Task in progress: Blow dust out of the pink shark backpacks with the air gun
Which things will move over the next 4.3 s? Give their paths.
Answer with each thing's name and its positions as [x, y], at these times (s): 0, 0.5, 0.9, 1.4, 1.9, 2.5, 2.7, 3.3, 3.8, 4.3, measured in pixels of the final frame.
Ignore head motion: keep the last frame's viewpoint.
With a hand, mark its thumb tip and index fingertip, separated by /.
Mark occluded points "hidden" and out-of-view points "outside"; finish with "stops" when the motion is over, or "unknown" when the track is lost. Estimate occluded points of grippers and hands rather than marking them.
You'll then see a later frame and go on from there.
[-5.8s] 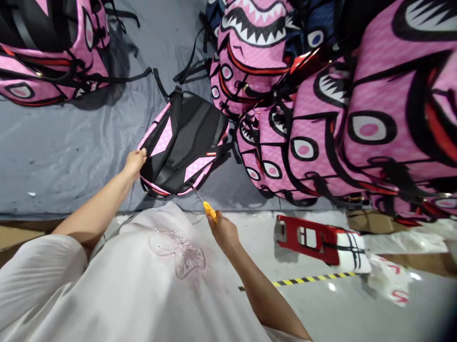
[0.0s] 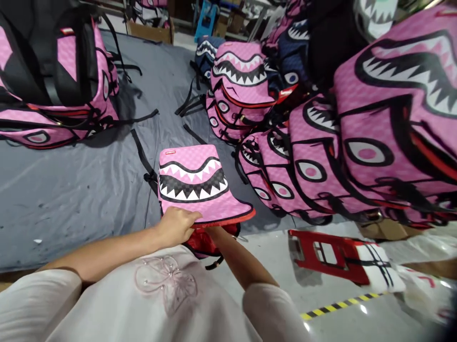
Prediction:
yellow air gun: hidden hidden [204, 238] [196, 208] [197, 209] [214, 225] [200, 209] [201, 183] [215, 188] [214, 199]
pink shark backpack: [196, 193] [183, 186] [185, 185] [187, 175] [191, 174] [190, 175] [189, 177] [190, 177] [192, 174] [195, 179]
left hand: [184, 225]/[197, 218] [178, 213]/[185, 209] [182, 212]/[189, 208] [187, 181]/[191, 178] [186, 165]/[182, 169] [185, 162]/[179, 166] [186, 162]/[181, 164] [187, 202]/[190, 197] [183, 227]/[189, 226] [183, 238]/[188, 240]

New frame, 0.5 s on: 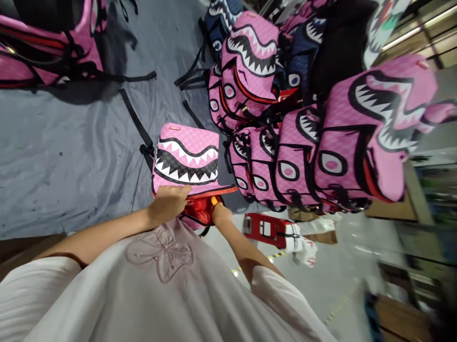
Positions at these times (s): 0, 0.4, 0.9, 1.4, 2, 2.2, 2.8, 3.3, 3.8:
yellow air gun: hidden [195, 219] [190, 191] [192, 193] [206, 209] [197, 194] [201, 170] [211, 175] [208, 185]
pink shark backpack: [187, 171] [189, 170] [192, 161] [198, 160] [196, 161] [192, 162] [197, 163] [190, 159] [193, 164]
left hand: [180, 198]/[186, 194] [184, 197]/[190, 193] [193, 166]/[195, 164] [196, 151]/[190, 153] [193, 147]/[185, 150] [193, 147]/[186, 148] [191, 188]/[193, 183] [175, 208]/[181, 208] [177, 219]/[180, 220]

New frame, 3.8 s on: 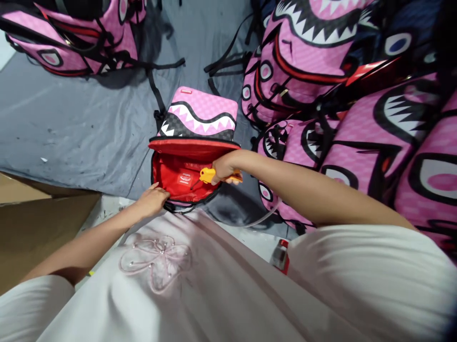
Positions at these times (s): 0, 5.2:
yellow air gun: [208, 175] [200, 169]
pink shark backpack: [194, 147] outside
right hand: [205, 167]/[216, 162] [192, 171]/[194, 174]

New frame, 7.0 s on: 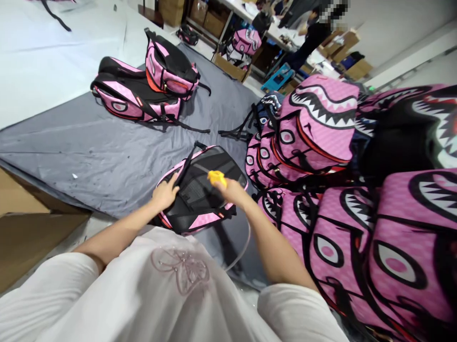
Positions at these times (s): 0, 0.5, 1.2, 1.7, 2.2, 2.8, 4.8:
yellow air gun: [216, 179] [250, 208] [253, 226] [235, 227] [201, 257] [193, 239] [169, 248]
left hand: [177, 188]/[175, 182] [198, 216]/[200, 197] [190, 199]/[191, 203] [203, 212]/[200, 201] [168, 176]/[169, 179] [178, 177]/[182, 182] unknown
right hand: [212, 187]/[214, 191] [248, 208]/[251, 215] [250, 231]/[247, 236] [236, 231]/[238, 232] [198, 265]/[202, 271] [188, 243]/[191, 248] [164, 256]/[166, 261]

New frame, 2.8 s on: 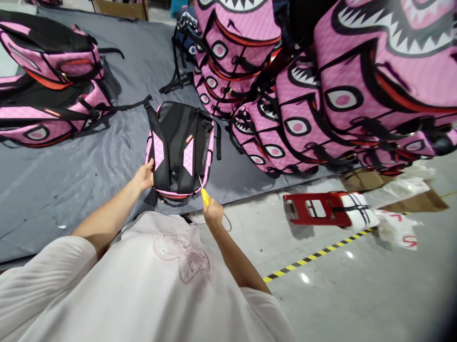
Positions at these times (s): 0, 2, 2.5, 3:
yellow air gun: [205, 198] [192, 217] [186, 218] hidden
pink shark backpack: [179, 151] hidden [177, 147] [183, 140]
right hand: [203, 203]/[209, 204] [192, 224]/[196, 227] [186, 223]/[191, 224] unknown

